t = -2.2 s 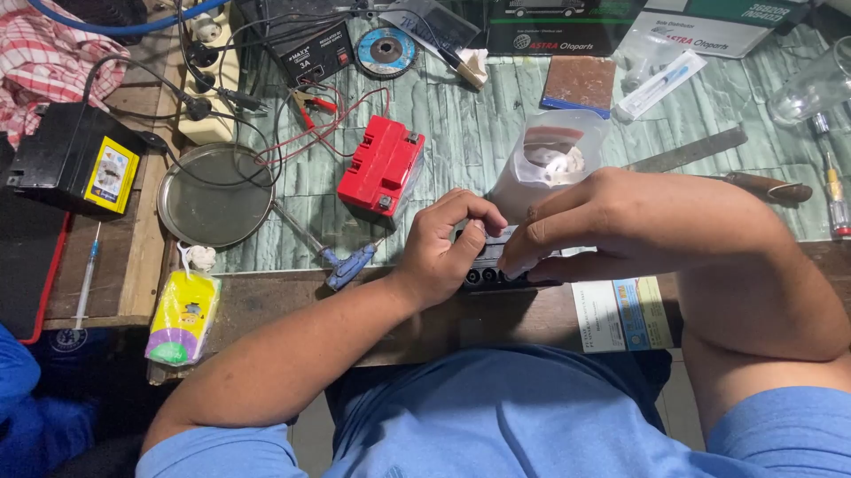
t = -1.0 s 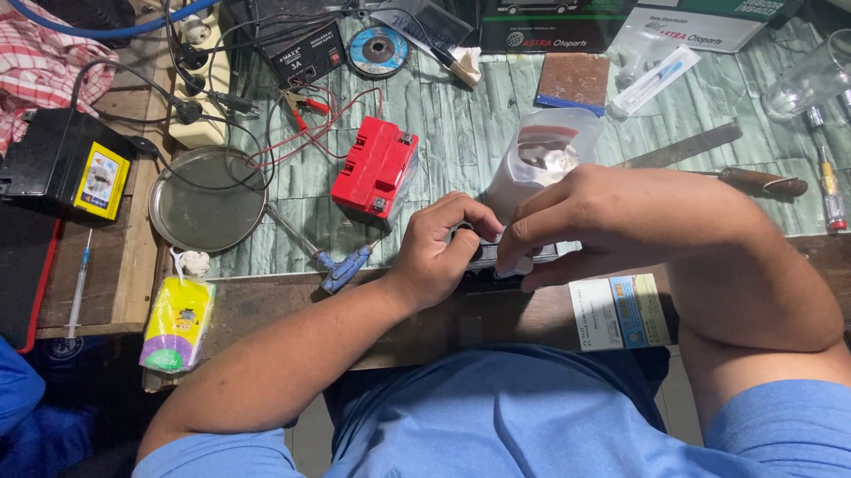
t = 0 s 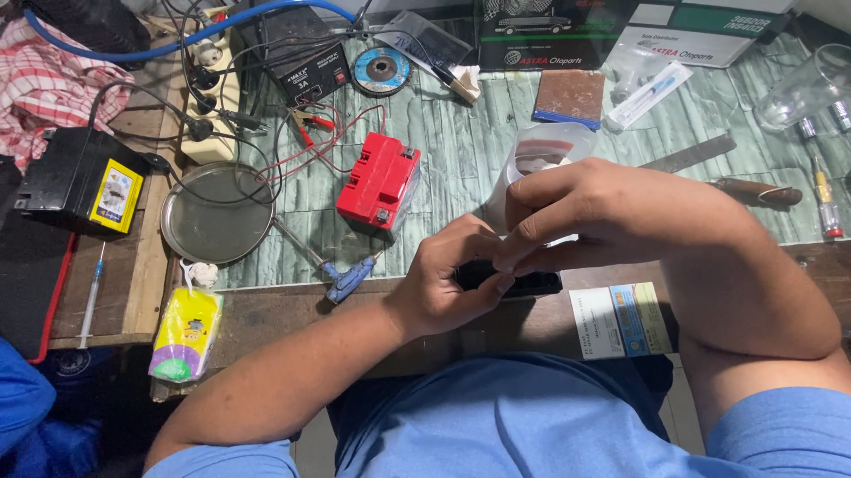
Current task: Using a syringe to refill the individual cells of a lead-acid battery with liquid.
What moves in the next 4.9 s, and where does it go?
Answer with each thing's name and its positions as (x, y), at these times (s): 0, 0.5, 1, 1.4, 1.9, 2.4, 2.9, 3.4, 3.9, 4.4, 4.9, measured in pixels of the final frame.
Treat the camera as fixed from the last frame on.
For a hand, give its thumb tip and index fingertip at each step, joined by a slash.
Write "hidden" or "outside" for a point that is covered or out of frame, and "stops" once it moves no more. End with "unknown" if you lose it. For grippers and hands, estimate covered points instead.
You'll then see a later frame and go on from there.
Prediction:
right hand: (524, 269)/(500, 267) (526, 270)/(499, 265) (520, 262)/(492, 246) (522, 262)/(496, 246) (528, 258)/(510, 244) (530, 263)/(510, 247) (534, 257)/(514, 244) (537, 252)/(520, 241) (541, 251)/(517, 238) (540, 251)/(517, 237) (533, 247)/(516, 233)

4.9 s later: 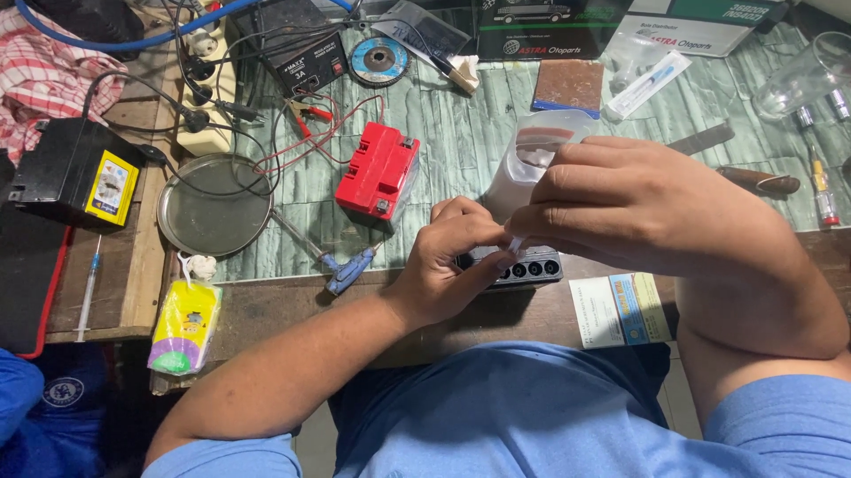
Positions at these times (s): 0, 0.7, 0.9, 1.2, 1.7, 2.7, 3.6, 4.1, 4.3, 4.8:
clear syringe with blue needle hub: (515, 246) (516, 251) (511, 253) (514, 259) (687, 144) (623, 105) (603, 121) (635, 92) (663, 97) (560, 252)
left hand: (512, 257)/(517, 245) (508, 265)/(504, 235) (506, 262)/(501, 228) (472, 259)/(489, 207) (467, 237)/(489, 201) (481, 245)/(498, 218) (484, 247)/(501, 232) (485, 244)/(502, 230) (483, 245)/(501, 229) (477, 237)/(499, 225)
right hand: (534, 234)/(517, 221) (534, 255)/(492, 243) (529, 247)/(494, 256) (527, 252)/(503, 263) (793, 103)/(698, 94) (679, 74)/(650, 47) (647, 94)/(652, 47) (687, 57)/(677, 52) (731, 94)/(722, 50) (610, 264)/(603, 242)

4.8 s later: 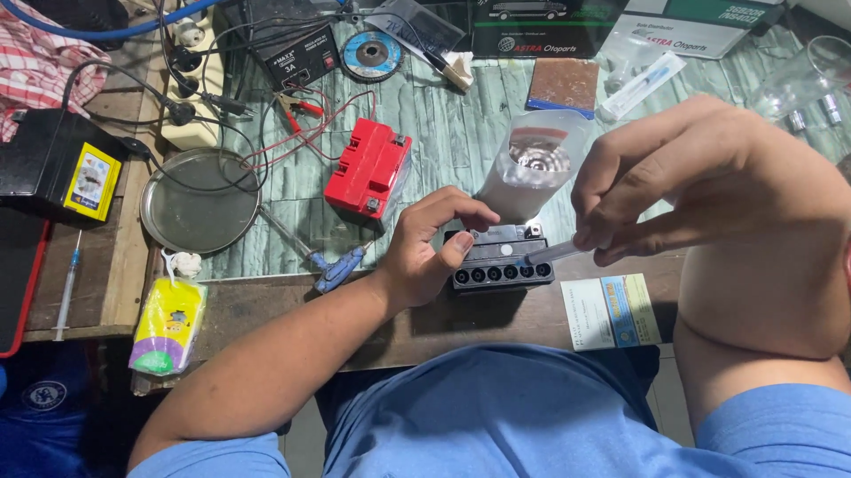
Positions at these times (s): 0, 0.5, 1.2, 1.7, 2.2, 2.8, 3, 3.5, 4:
clear syringe with blue needle hub: (555, 252) (528, 262) (520, 263) (510, 263) (508, 262) (510, 259) stops
left hand: (470, 235)/(493, 224) (471, 235)/(493, 224) (474, 235)/(493, 227) (486, 241)/(497, 233) (500, 257)/(506, 243) (503, 267)/(510, 253) (511, 270)/(514, 251) stops
right hand: (605, 265)/(599, 242) (560, 271)/(540, 261) (549, 272)/(520, 263) (530, 267)/(506, 266) (521, 269)/(510, 253) (531, 267)/(493, 248) (522, 261)/(481, 245) (525, 248)/(511, 241) (532, 258)/(515, 240)

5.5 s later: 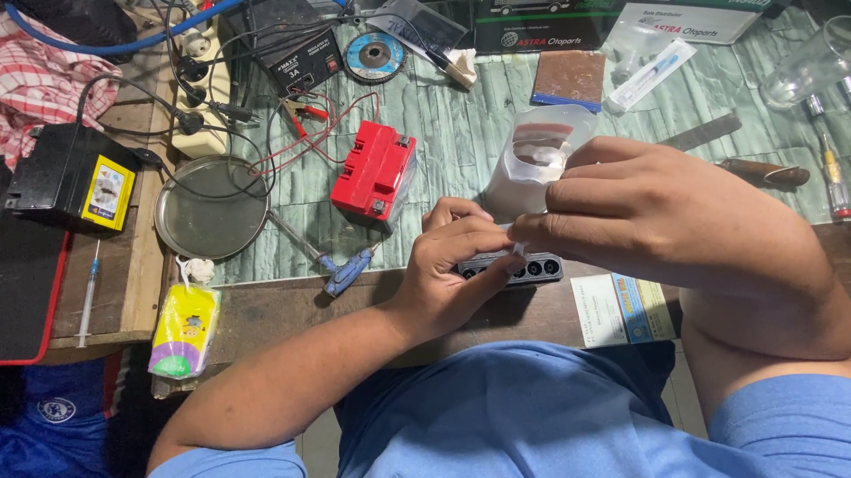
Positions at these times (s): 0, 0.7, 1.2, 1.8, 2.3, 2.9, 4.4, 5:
clear syringe with blue needle hub: (519, 250) (518, 263) (547, 251) (658, 90) (604, 101) (587, 114) (609, 113) (555, 255)
left hand: (520, 262)/(520, 249) (480, 258)/(500, 245) (463, 223)/(490, 227) (462, 222)/(492, 229) (458, 226)/(493, 231) (452, 235)/(493, 234) (450, 233)/(493, 231) (451, 225)/(494, 229)
right hand: (552, 232)/(520, 228) (525, 262)/(508, 267) (558, 236)/(526, 239) (744, 27)/(690, 34) (656, 47)/(622, 41) (632, 69)/(616, 44) (654, 121)/(657, 92) (588, 266)/(573, 255)

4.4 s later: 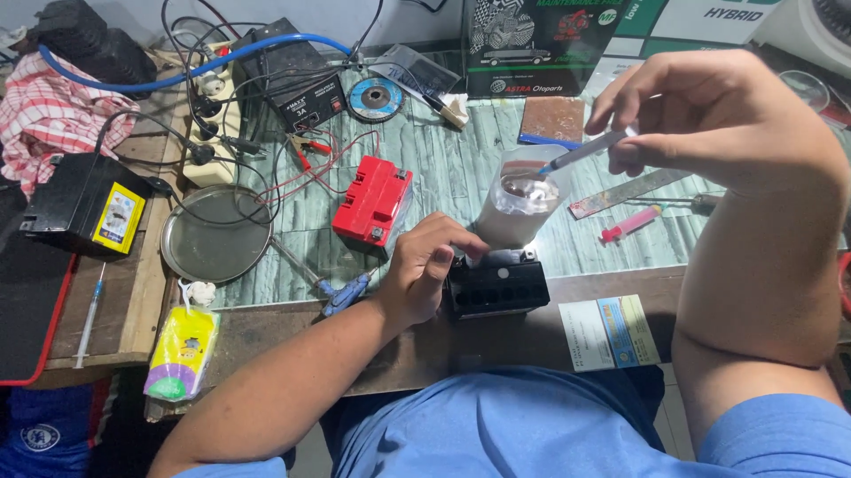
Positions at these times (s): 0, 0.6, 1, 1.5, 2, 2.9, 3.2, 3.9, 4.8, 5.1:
clear syringe with blue needle hub: (586, 150) (541, 273) (526, 280) (523, 276) (516, 277) (504, 276) (507, 277) (533, 277) (496, 283) (503, 292)
left hand: (446, 254)/(486, 255) (446, 247)/(486, 253) (449, 249)/(486, 254) (451, 248)/(487, 254) (454, 250)/(486, 254) (486, 265)/(495, 260) (477, 253)/(491, 255) (472, 242)/(488, 252) (484, 269)/(491, 265) (499, 295)/(505, 278)
right hand: (625, 157)/(626, 133) (570, 283)/(557, 274) (546, 290)/(534, 283) (545, 287)/(529, 277) (537, 289)/(518, 284) (519, 288)/(492, 285) (526, 284)/(504, 281) (574, 282)/(550, 275) (507, 288)/(490, 285) (513, 295)/(492, 291)

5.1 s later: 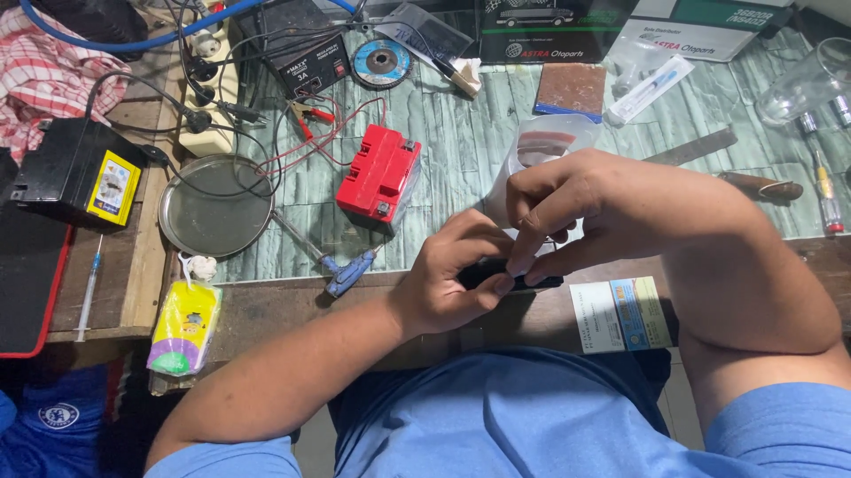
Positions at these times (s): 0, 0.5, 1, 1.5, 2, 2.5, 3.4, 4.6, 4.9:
clear syringe with blue needle hub: (517, 275) (522, 260) (518, 264) (518, 264) (522, 260) (524, 255) (523, 252) (531, 253) (529, 265)
left hand: (512, 278)/(519, 260) (515, 269)/(526, 267) (517, 272)/(530, 263) (520, 274)/(528, 262) (521, 266)/(530, 257) (522, 263)/(532, 252) (520, 261)/(530, 249) (521, 289)/(524, 259) (501, 291)/(510, 246)
right hand: (528, 279)/(506, 275) (534, 275)/(500, 260) (531, 261)/(524, 254) (532, 262)/(540, 255) (539, 251)/(527, 243) (544, 248)/(532, 237) (545, 246)/(526, 236) (528, 265)/(524, 245) (527, 281)/(523, 271)

